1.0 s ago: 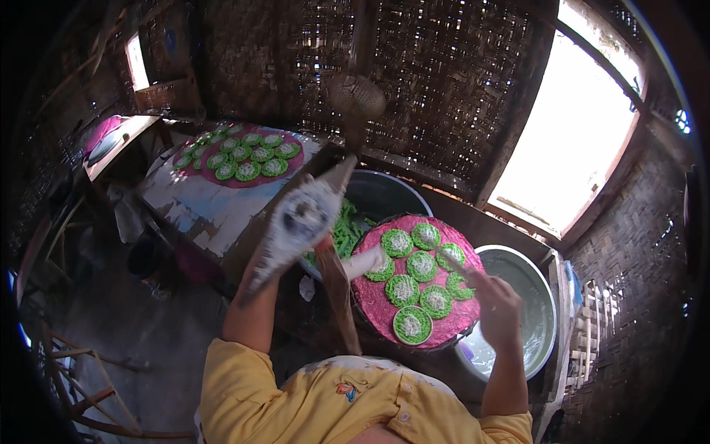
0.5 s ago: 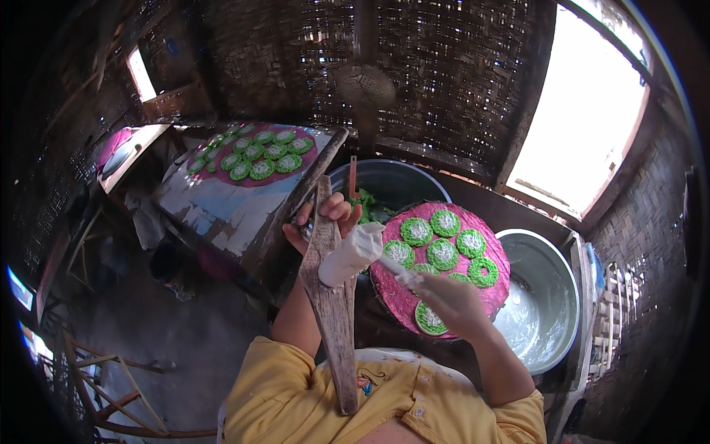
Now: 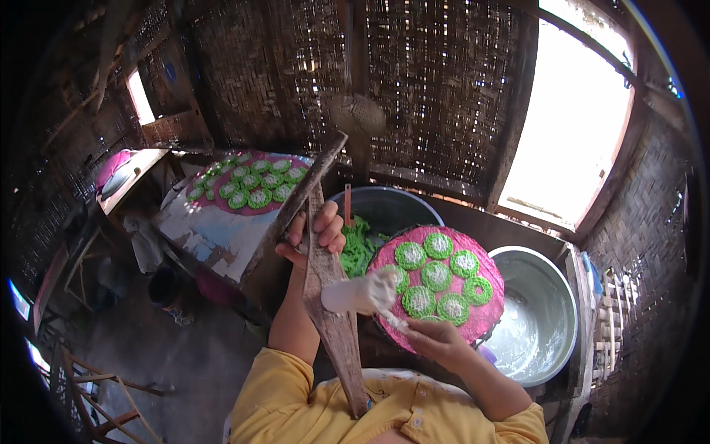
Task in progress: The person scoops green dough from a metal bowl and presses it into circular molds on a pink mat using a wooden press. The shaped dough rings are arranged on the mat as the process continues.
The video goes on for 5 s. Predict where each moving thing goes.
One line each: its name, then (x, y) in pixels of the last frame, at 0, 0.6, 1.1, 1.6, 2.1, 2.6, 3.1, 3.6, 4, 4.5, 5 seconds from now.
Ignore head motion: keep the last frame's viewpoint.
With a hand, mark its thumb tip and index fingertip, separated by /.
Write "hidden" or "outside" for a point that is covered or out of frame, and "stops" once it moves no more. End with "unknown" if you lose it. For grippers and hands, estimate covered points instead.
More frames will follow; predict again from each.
diamond-shaped wooden press mold: (297, 202) (296, 199) (326, 191) (333, 222) (315, 227) (308, 227) (345, 244) (336, 232) (174, 245) (177, 243) (266, 240)
wooden press plunger with white cylinder: (331, 300) (333, 316) (356, 287) (365, 278) (379, 280) (378, 280) (357, 285) (350, 292) (271, 316) (272, 304) (310, 277)
dough-coated scraping stick: (393, 320) (396, 307) (454, 276) (422, 265) (438, 256) (440, 253) (394, 276) (462, 224) (344, 329) (334, 328) (390, 269)
left hand: (276, 256)/(294, 247) (267, 268)/(301, 256) (309, 238)/(336, 229) (325, 233)/(342, 231) (321, 242)/(333, 232) (320, 246)/(329, 235) (342, 239)/(358, 240) (316, 241)/(331, 236) (218, 304)/(208, 289) (221, 303)/(211, 287) (299, 258)/(293, 231)
right hand: (411, 334)/(399, 325) (433, 319)/(420, 300) (479, 273)/(461, 257) (444, 279)/(441, 259) (454, 280)/(455, 258) (455, 284)/(458, 264) (426, 283)/(426, 261) (455, 271)/(450, 259) (378, 356)/(368, 331) (369, 356)/(357, 326) (429, 304)/(423, 272)

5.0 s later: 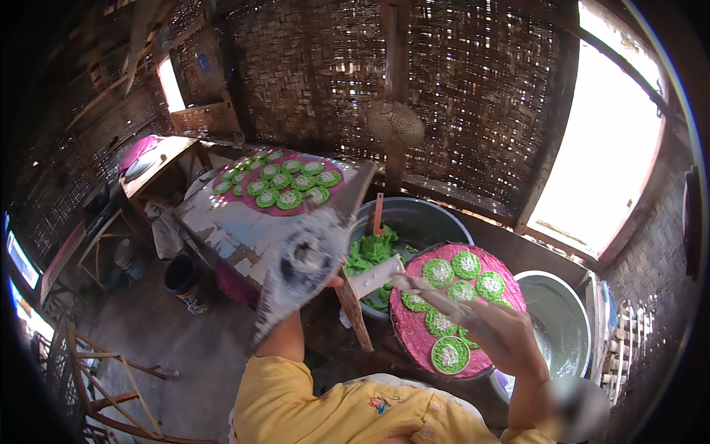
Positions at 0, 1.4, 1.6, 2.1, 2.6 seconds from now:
diamond-shaped wooden press mold: (306, 255) (272, 269) (269, 281) (251, 300) (252, 304)
wooden press plunger with white cylinder: (349, 297) (320, 304) (313, 311) (290, 324) (292, 330)
dough-coated scraping stick: (435, 299) (476, 360) (468, 360) stops
small white dough scrap: hidden hidden hidden (383, 351) (366, 362)
left hand: (340, 276)/(336, 249) (288, 280)/(292, 265) (287, 292)/(287, 278) (270, 312)/(267, 297) (274, 319)/(271, 300)
right hand: (466, 335)/(465, 304) (480, 379)/(482, 374) (417, 383)/(413, 377) (393, 363)/(387, 353) (372, 362)/(371, 356)

